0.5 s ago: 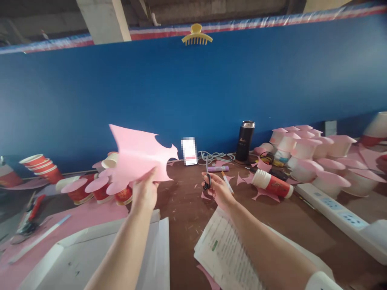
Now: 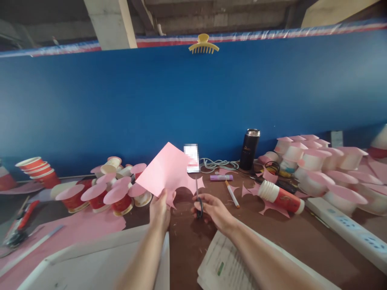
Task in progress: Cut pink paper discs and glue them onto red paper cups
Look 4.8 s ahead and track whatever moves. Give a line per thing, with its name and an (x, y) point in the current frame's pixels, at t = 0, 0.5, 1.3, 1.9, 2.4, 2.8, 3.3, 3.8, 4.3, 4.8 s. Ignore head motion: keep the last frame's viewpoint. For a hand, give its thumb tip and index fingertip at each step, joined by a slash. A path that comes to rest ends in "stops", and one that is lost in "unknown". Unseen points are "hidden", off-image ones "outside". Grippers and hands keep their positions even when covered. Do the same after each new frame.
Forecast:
pink paper sheet with cut edges: (166, 171) (171, 171) (178, 172) (177, 179) (173, 180) (186, 179) (191, 180) (194, 185) (164, 184) (157, 188)
black-handled scissors: (199, 201) (195, 204) (206, 194) (209, 192) (205, 197) (216, 190) (222, 187) (221, 188) (204, 200) (186, 219)
right hand: (196, 202)/(195, 199) (190, 204)/(187, 208) (200, 191)/(200, 193) (203, 189)/(203, 190) (203, 190)/(199, 196) (211, 184)/(207, 188) (217, 181)/(212, 186) (215, 181)/(213, 184) (200, 195)/(200, 200) (181, 221)/(183, 220)

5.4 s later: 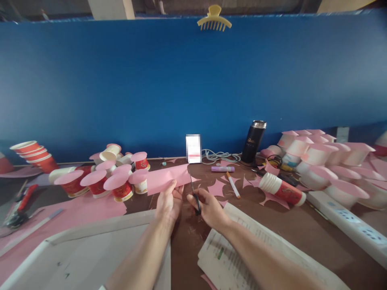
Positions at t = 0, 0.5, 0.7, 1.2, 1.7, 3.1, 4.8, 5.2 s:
pink paper sheet with cut edges: (168, 177) (166, 175) (165, 169) (185, 179) (170, 173) (174, 176) hidden (190, 187)
black-handled scissors: (195, 200) (207, 187) (211, 188) (220, 183) (224, 184) (228, 182) stops
left hand: (178, 179)/(172, 174) (171, 178)/(168, 174) (165, 177)/(162, 171) (175, 183)/(172, 180) (166, 177)/(162, 174) (172, 178)/(168, 175) unknown
right hand: (187, 196)/(190, 200) (203, 193)/(208, 188) (211, 192)/(213, 189) (221, 186)/(224, 179) (229, 187)/(227, 180) (184, 207)/(181, 201) (193, 197)/(186, 199) (213, 181)/(209, 179)

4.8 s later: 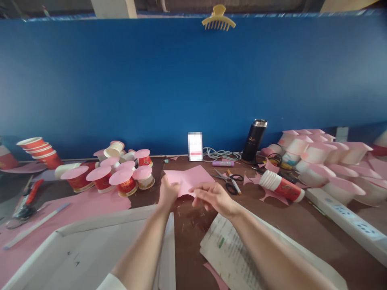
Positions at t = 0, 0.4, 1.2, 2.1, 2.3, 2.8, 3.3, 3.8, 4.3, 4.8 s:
pink paper sheet with cut edges: hidden (194, 183) (190, 179) (196, 186) (195, 183) (193, 174) (189, 173) (191, 171) (196, 174) (191, 165)
right hand: (196, 191)/(189, 193) (215, 177)/(211, 175) (205, 186)/(201, 185) (206, 191)/(194, 185) (205, 186)/(197, 182) (208, 186)/(201, 181) (201, 191)/(196, 188) (199, 192)/(193, 190) (203, 190)/(198, 188) (205, 191)/(198, 190)

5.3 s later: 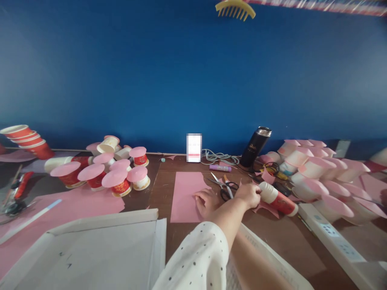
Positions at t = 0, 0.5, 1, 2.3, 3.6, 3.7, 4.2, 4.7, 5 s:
pink paper sheet with cut edges: (187, 196) (187, 196) (187, 196) (187, 196) (187, 196) (187, 196) (187, 196) (196, 223) (196, 221)
red paper cup: (265, 191) (266, 194) (231, 156) (184, 192) (185, 197) (186, 198) (179, 189) stops
stack of red paper cups: (281, 201) (283, 211) stops
left hand: (259, 195)/(263, 195) (265, 201)/(261, 195) (223, 158)/(224, 160) (190, 199)/(178, 175) (191, 205)/(178, 175) (192, 206)/(179, 175) (184, 194)/(167, 171) stops
right hand: (197, 197)/(193, 197) (197, 198)/(193, 197) (199, 199)/(194, 196) (189, 207)/(190, 188) (230, 189)/(237, 189) (231, 188)/(237, 187) (212, 191)/(209, 190) (200, 199)/(196, 196) (198, 202)/(194, 200)

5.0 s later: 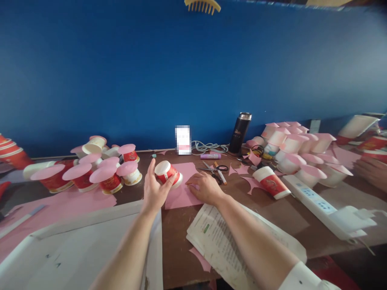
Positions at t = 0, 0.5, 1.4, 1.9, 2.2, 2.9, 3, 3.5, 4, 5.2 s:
pink paper sheet with cut edges: (183, 188) (183, 191) (183, 179) (183, 181) (185, 178) (180, 182) stops
red paper cup: (167, 173) (169, 175) (171, 176) (174, 178) (179, 183) stops
white and orange marker: (221, 174) (221, 174) (221, 174) (221, 174) (221, 174) (221, 174) (221, 174) (221, 174) (221, 174) (232, 151)
orange marker cap: (216, 164) (216, 164) (216, 164) (216, 164) (216, 164) (216, 164) (216, 164) (216, 164) (216, 164) (233, 143)
left hand: (174, 176)/(154, 159) (175, 178)/(156, 158) (176, 180)/(159, 159) (180, 183)/(166, 160) (184, 188)/(174, 163) (184, 189)/(176, 165) (184, 189)/(175, 165) (187, 190)/(177, 165) stops
right hand: (190, 186)/(186, 185) (194, 188)/(187, 187) (194, 182)/(187, 177) (193, 183)/(187, 178) (195, 183)/(189, 178) (197, 183)/(190, 178) (197, 183)/(190, 178) (196, 183)/(190, 179) (198, 180)/(191, 176) (234, 157)/(232, 152)

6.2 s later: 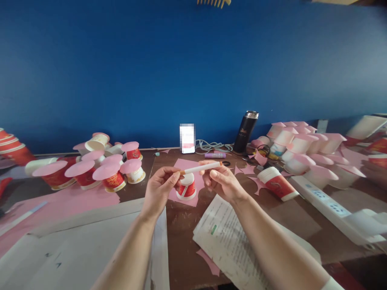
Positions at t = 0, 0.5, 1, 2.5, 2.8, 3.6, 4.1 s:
white and orange marker: (201, 168) (211, 170) (218, 166) (208, 174) (208, 173) (211, 171) (212, 169)
orange marker cap: (181, 172) (189, 179) hidden (158, 182) stops
left hand: (178, 174)/(178, 171) (190, 185)/(190, 181) (157, 176)/(156, 174) (190, 186)/(191, 173) (190, 187)/(192, 174) (190, 187)/(189, 170) (190, 187)/(188, 170)
right hand: (209, 172)/(201, 165) (205, 171)/(199, 175) (210, 164)/(206, 162) (199, 173)/(198, 169) (199, 173)/(198, 169) (201, 170)/(200, 169) (204, 169)/(203, 176)

